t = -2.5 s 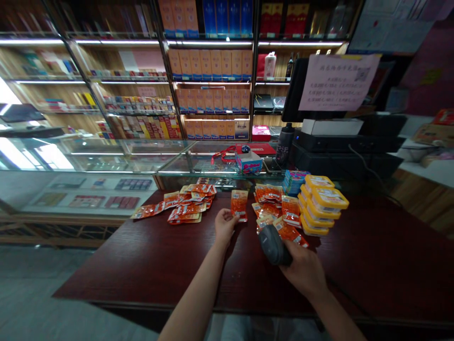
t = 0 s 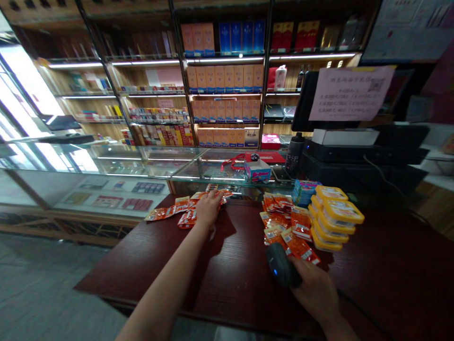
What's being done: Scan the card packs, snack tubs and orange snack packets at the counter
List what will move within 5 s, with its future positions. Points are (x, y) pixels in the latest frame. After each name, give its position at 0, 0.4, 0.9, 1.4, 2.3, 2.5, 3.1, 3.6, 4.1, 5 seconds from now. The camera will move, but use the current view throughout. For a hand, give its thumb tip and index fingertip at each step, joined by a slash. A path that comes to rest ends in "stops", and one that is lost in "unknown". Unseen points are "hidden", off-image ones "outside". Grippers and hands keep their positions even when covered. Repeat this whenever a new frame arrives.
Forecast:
black handheld barcode scanner: (282, 266) (282, 265) (283, 244) (277, 243) (277, 259) (276, 259) (275, 263) (275, 264) (275, 264) (276, 240)
orange snack packet: (219, 196) (245, 216) (244, 219) (242, 216) (244, 211) (262, 202) (276, 201) stops
orange snack packet: hidden (225, 203) (225, 203) (225, 203) (225, 203) (225, 203) (225, 203) (228, 203) (232, 203) (232, 213)
left hand: (219, 201)/(226, 192) (242, 217)/(244, 216) (240, 223)/(237, 221) (240, 223)/(236, 227) (244, 212)/(239, 214) (259, 202)/(256, 203) (270, 204)/(271, 201) (230, 207)/(234, 203) (228, 206)/(233, 203) (235, 221)/(221, 205)
right hand: (296, 274)/(288, 261) (297, 274)/(288, 259) (280, 257)/(279, 244) (269, 257)/(270, 249) (291, 270)/(283, 257) (291, 270)/(283, 257) (289, 271)/(281, 258) (289, 273)/(281, 260) (290, 273)/(281, 261) (270, 254)/(270, 243)

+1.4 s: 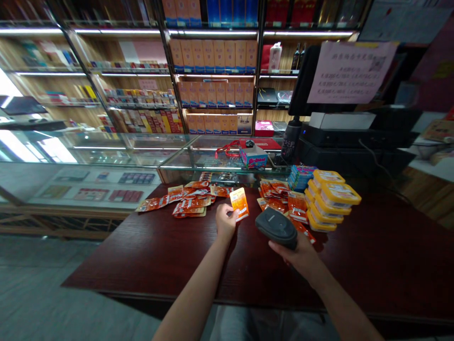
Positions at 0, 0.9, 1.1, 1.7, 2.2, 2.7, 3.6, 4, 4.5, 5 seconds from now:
black handheld barcode scanner: (277, 227) (274, 242) (274, 243) (273, 246) (273, 247) (273, 247) (275, 225) (265, 225) (270, 238) (275, 244)
orange snack packet: (239, 204) (241, 198) (259, 188) (272, 187) stops
orange snack packet: (221, 191) (221, 191) (221, 191) (221, 191) (225, 190) (229, 190) (229, 201) (230, 200) (230, 200) (253, 203)
left hand: (237, 210)/(233, 214) (241, 199)/(236, 201) (257, 189)/(253, 190) (267, 191)/(267, 188) (225, 195)/(229, 190) (224, 194)/(229, 191) (231, 208)/(217, 193) (232, 208)/(218, 193) (231, 208)/(222, 196) (249, 206)/(247, 206)
right hand: (269, 241)/(269, 233) (288, 251)/(281, 240) (288, 251)/(280, 240) (286, 252)/(279, 241) (287, 254)/(278, 243) (287, 254)/(279, 244) (271, 238)/(270, 227) (259, 240)/(257, 224) (279, 250)/(275, 239) (289, 252)/(282, 240)

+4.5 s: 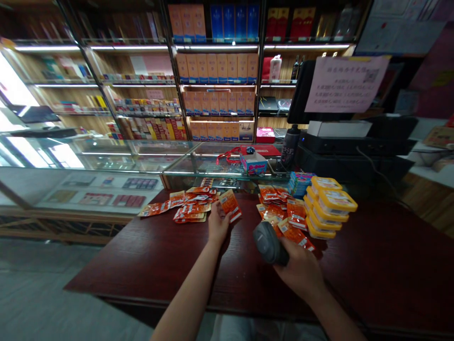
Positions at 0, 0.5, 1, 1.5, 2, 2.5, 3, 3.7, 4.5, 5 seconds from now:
black handheld barcode scanner: (269, 244) (274, 251) (277, 252) (277, 255) (277, 254) (277, 255) (276, 252) (264, 230) (274, 255) (278, 255)
orange snack packet: (230, 206) (252, 209) (276, 216) (275, 218) (275, 218) (275, 218) (275, 218) (275, 218) (275, 218) hidden
orange snack packet: (193, 212) (193, 212) (193, 212) (193, 212) (193, 212) (208, 212) (227, 212) (236, 208) (240, 210) (276, 216)
left hand: (231, 213)/(223, 202) (248, 212)/(247, 212) (271, 222)/(269, 213) (236, 211)/(238, 208) (208, 213)/(202, 207) unknown
right hand: (278, 257)/(274, 246) (288, 259)/(281, 247) (290, 260)/(283, 248) (286, 261)/(283, 249) (287, 262)/(283, 250) (288, 261)/(283, 249) (286, 259)/(281, 248) (257, 242)/(257, 233) (285, 261)/(280, 249) (290, 259)/(284, 247)

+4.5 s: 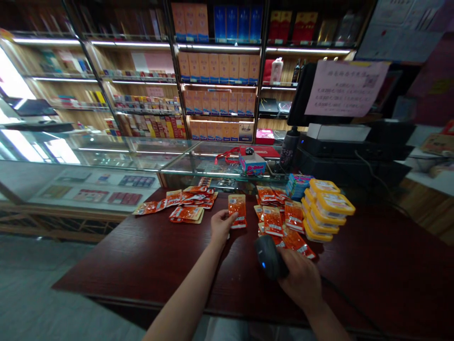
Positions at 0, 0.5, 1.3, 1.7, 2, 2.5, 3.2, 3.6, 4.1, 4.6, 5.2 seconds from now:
black handheld barcode scanner: (270, 258) (274, 258) (274, 259) (273, 259) (273, 259) (273, 258) (269, 246) (259, 239) (260, 241) (273, 258) (276, 257)
orange snack packet: (237, 211) (272, 218) (272, 221) (272, 221) (272, 221) (272, 221) (272, 221) (272, 221) (272, 221) (272, 221) hidden
orange snack packet: (190, 214) (190, 214) (190, 214) (189, 214) (194, 215) (211, 219) (227, 213) (227, 213) (227, 212) (237, 216) (271, 219)
left hand: (240, 213)/(236, 213) (268, 221)/(263, 220) (211, 212)/(208, 207) (200, 218)/(196, 210) (197, 213)/(200, 210) (207, 202)/(213, 210) (231, 217)/(230, 212) (231, 217)/(229, 211) (231, 217)/(228, 211) (236, 214)/(231, 217) (267, 215)/(261, 216)
right hand: (281, 264)/(276, 251) (285, 263)/(280, 250) (284, 265)/(280, 253) (284, 264)/(279, 252) (284, 265)/(280, 252) (283, 266)/(278, 252) (275, 258)/(271, 242) (253, 255)/(253, 238) (255, 255)/(255, 241) (284, 264)/(278, 252) (287, 264)/(281, 252)

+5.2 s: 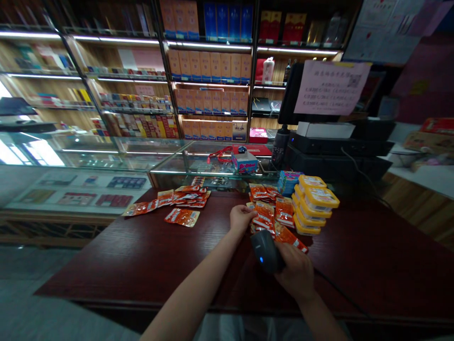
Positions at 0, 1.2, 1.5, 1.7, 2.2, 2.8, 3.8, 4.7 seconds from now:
black handheld barcode scanner: (267, 252) (267, 252) (267, 253) (266, 252) (259, 238) (251, 239) (268, 253) (263, 249)
orange snack packet: (182, 217) (203, 218) (210, 217) (215, 215) (220, 212) (219, 212) (256, 212) (257, 215)
left hand: (259, 212)/(253, 213) (203, 217)/(197, 217) (210, 218)/(202, 216) (218, 215)/(210, 215) (228, 219)/(222, 211) (228, 219)/(222, 210) (256, 215)/(252, 214) (249, 212)/(249, 209)
right hand: (277, 258)/(271, 246) (276, 260)/(271, 247) (277, 261)/(271, 247) (275, 259)/(269, 247) (255, 251)/(257, 240) (244, 253)/(245, 239) (277, 257)/(273, 245) (275, 257)/(268, 243)

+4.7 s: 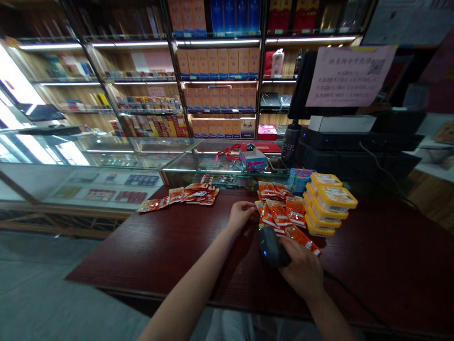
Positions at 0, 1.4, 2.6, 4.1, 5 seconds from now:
black handheld barcode scanner: (272, 247) (273, 251) (273, 240) (268, 239) (270, 246)
red and white packet: hidden (229, 198) (237, 216) (236, 209) (247, 203)
left hand: (257, 209)/(258, 207) (229, 204)/(225, 208) (234, 221)/(229, 204) (239, 217)/(236, 210) (242, 203)/(243, 205)
right hand: (284, 256)/(277, 242) (284, 258)/(278, 247) (277, 253)/(274, 238) (262, 252)/(260, 238) (282, 254)/(276, 245)

